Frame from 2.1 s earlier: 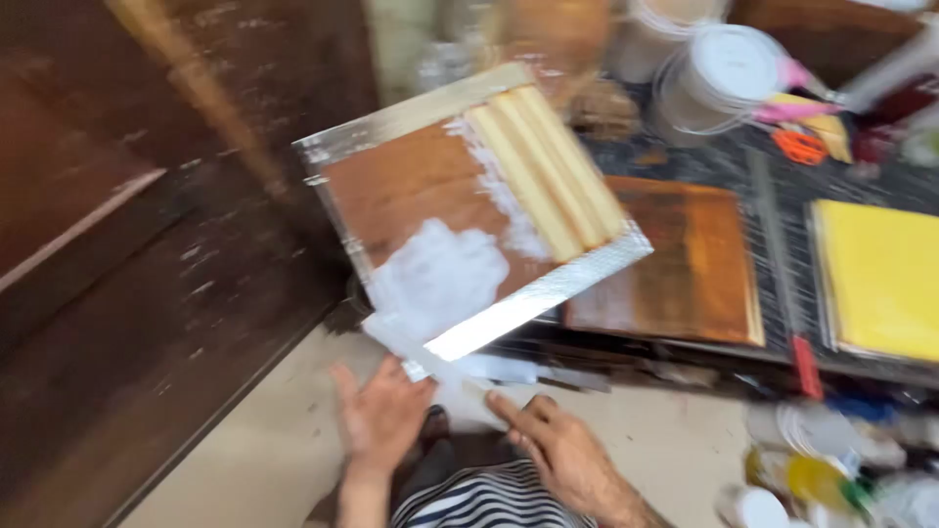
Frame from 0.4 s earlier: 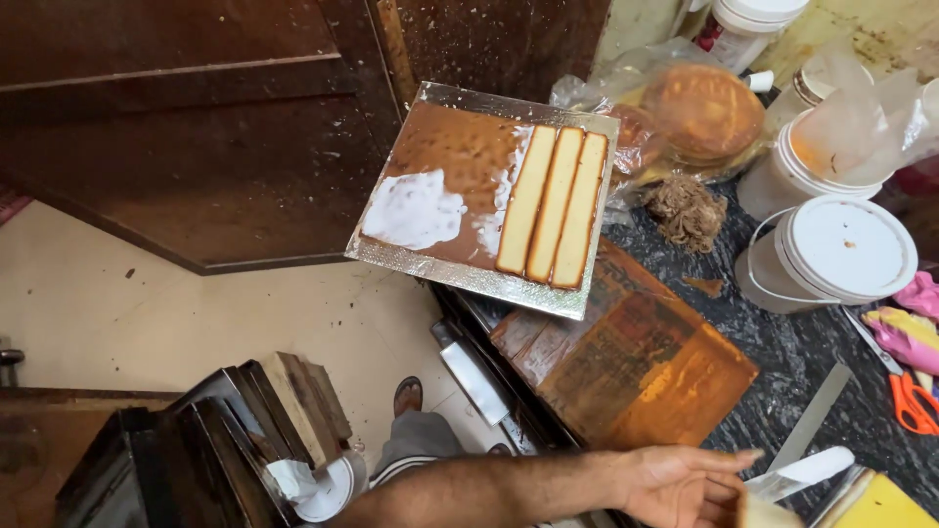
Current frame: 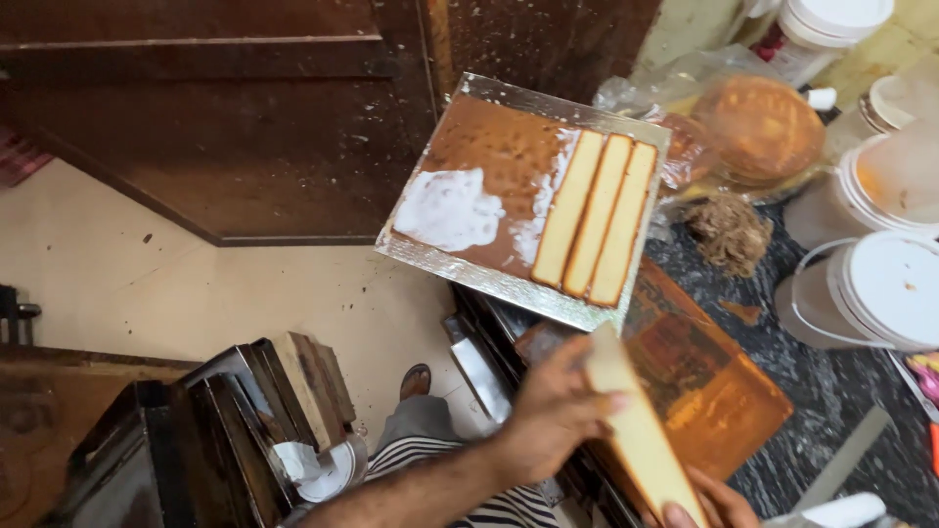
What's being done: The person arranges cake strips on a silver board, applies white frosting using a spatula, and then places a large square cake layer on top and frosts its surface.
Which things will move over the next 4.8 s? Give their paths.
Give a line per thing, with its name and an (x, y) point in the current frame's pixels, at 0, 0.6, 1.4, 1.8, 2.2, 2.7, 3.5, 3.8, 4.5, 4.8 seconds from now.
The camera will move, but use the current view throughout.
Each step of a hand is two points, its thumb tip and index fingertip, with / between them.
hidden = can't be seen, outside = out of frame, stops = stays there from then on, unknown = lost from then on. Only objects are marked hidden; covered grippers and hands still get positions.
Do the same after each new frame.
sponge cake strip: (643, 433) (394, 190) (509, 169) (526, 147) (492, 205) (482, 245) (483, 247) (471, 247) (484, 224) (504, 229)
left hand: (622, 403)/(615, 343) (333, 150)/(369, 158) (443, 248)/(455, 244) (521, 144)/(531, 132) (447, 176)/(456, 168) (449, 236)/(430, 216) (486, 308)/(481, 242) (483, 308)/(480, 242) (473, 226)/(478, 203) (465, 214)/(470, 206)

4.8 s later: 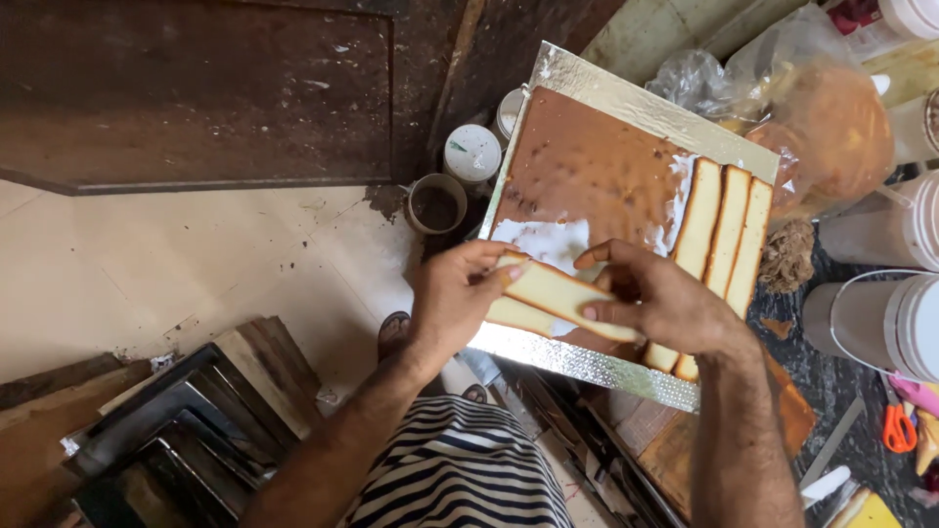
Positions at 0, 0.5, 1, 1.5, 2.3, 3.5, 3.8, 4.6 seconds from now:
silver board with brown cake layer: (622, 223) (622, 223) (622, 223) (622, 223) (622, 223) (628, 241) (618, 252) (598, 255)
sponge cake strip: (569, 298) (551, 277) (542, 280) (642, 286) (551, 243) (520, 235) (520, 237) (521, 245)
left hand: (518, 271)/(520, 256) (513, 269)/(486, 229) (542, 362)/(550, 290) (542, 349)/(532, 277) (546, 344)/(514, 238) (509, 408)/(492, 296) (506, 398)/(491, 288) (496, 389)/(513, 260)
right hand: (577, 311)/(576, 271) (567, 298)/(577, 266) (562, 301)/(576, 276) (640, 296)/(635, 276) (577, 258)/(577, 235) (518, 314)/(542, 248) (502, 324)/(513, 260) (676, 387)/(700, 353)

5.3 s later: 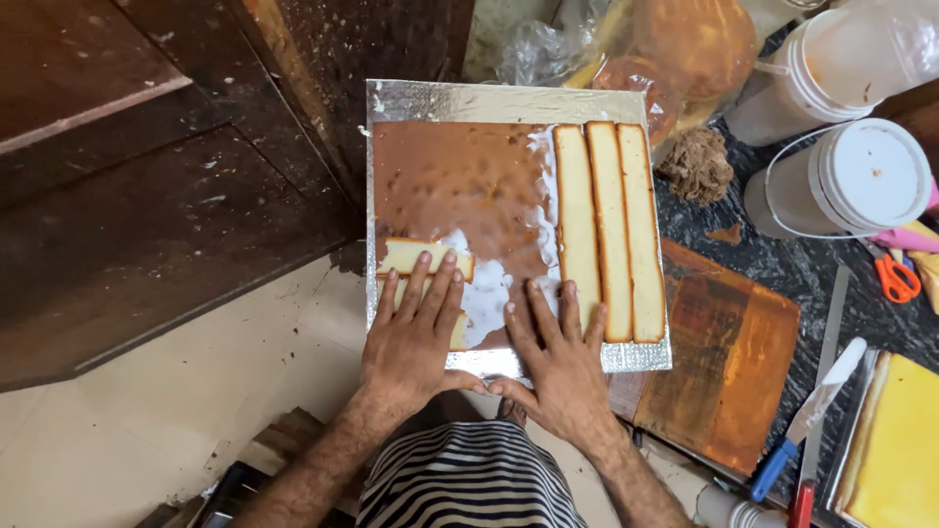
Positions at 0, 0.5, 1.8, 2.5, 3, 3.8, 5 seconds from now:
silver board with brown cake layer: (514, 232) (508, 217) (495, 225) stops
blue-handled frosting spatula: (807, 415) (807, 415) outside hidden hidden hidden hidden
long red-handled knife: (825, 374) (825, 374) (825, 374) (825, 374) (820, 392) (885, 444) outside
left hand: (480, 392)/(455, 273) (474, 397)/(439, 268) (704, 433)/(706, 385) (725, 396)/(737, 353) (754, 406)/(747, 352) (749, 422)/(744, 366) (765, 432)/(775, 375)
right hand: (487, 385)/(514, 304) (622, 381)/(638, 323) outside unknown

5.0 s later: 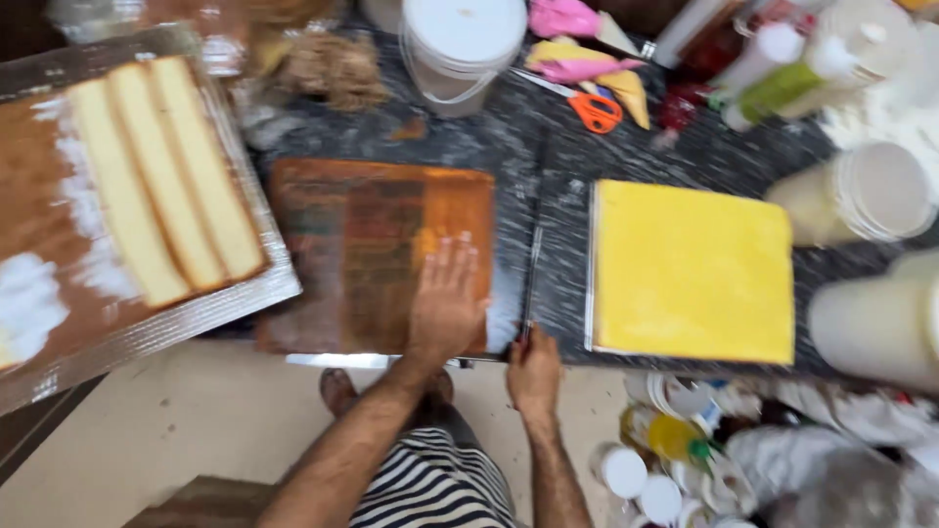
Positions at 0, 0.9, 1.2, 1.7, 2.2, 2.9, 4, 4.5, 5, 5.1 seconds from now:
long red-handled knife: (534, 264) (510, 258) (478, 265) (476, 257) (495, 265) (512, 260) (547, 296) (553, 302) (553, 304) (554, 313)
left hand: (494, 302)/(472, 247) (495, 315)/(468, 259) (467, 358)/(446, 304) (302, 376)/(298, 355) (377, 364)/(379, 346) (484, 230)/(478, 194) (478, 224)/(474, 190) (471, 226)/(471, 200) (472, 224)/(463, 223) (471, 225)/(463, 222)
right hand: (517, 343)/(528, 324) (492, 340)/(505, 328) (489, 347)/(511, 329) (505, 344)/(522, 324) (525, 356)/(541, 335) (486, 387)/(492, 394) (499, 394)/(508, 399) (502, 374)/(510, 374) (502, 370)/(509, 372) (502, 380)/(510, 382)

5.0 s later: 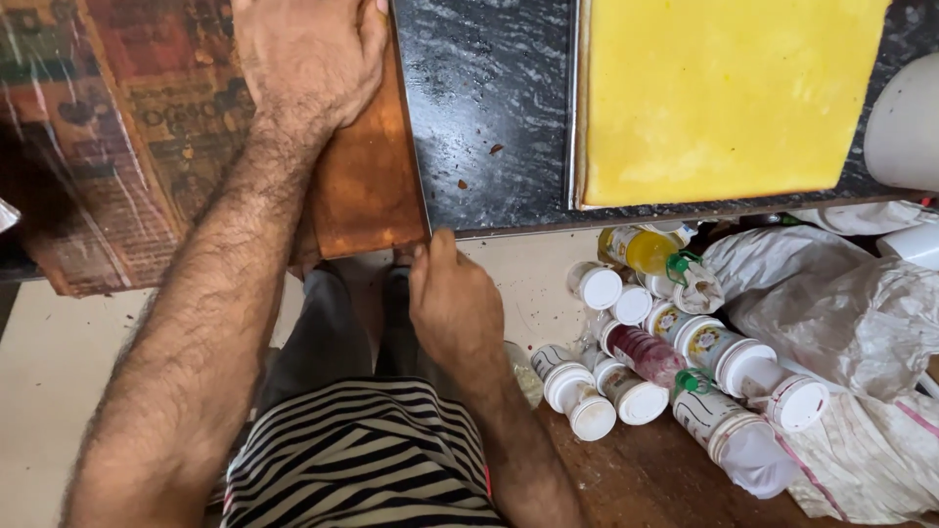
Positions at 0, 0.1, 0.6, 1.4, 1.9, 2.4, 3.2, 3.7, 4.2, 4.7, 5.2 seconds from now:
long red-handled knife: (415, 154) (412, 175) (413, 196) (411, 218) (410, 194) (408, 234) (415, 230) (542, 99) (553, 107) stops
left hand: (367, 6)/(354, 7) (358, 4)/(348, 1) (393, 149)/(385, 87) (389, 145)/(384, 92) (391, 147)/(387, 90) (391, 144)/(383, 88) (410, 118)/(403, 53) (397, 139)/(396, 76) (381, 147)/(378, 119) (374, 127)/(373, 69) (328, 258)/(312, 212)
right hand: (418, 261)/(431, 262) (418, 275)/(432, 277) (416, 287)/(431, 283) (413, 297)/(427, 286) (411, 284)/(425, 268) (411, 308)/(425, 299) (417, 289)/(430, 280) (591, 218)/(595, 219) outside outside outside

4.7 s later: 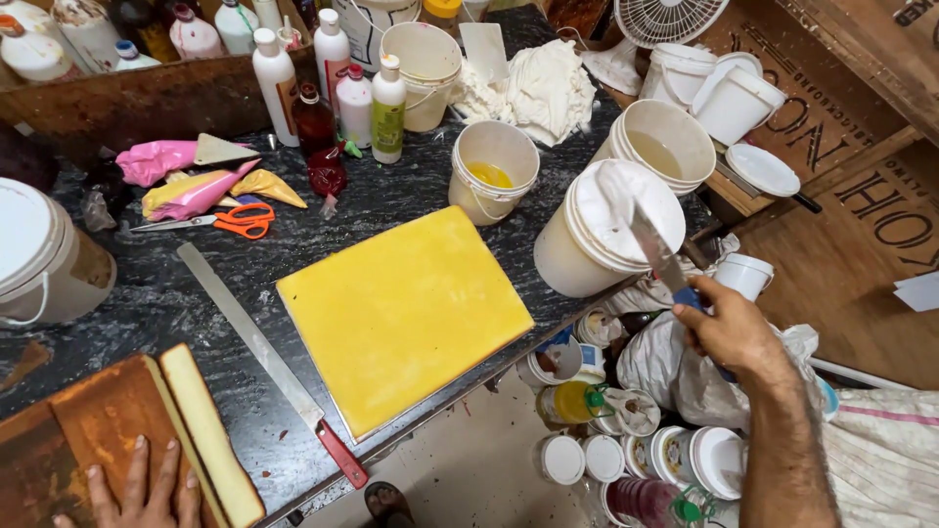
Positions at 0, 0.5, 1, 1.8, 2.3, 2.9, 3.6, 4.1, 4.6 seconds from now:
blue-handled frosting spatula: (663, 264) (574, 256) (221, 463) outside outside outside outside outside (311, 415)
left hand: (189, 480)/(169, 448) outside outside outside outside outside outside outside unknown
right hand: (673, 310)/(678, 289) (590, 310)/(582, 303) outside/(253, 527) outside outside outside outside outside (336, 452)/(351, 427)

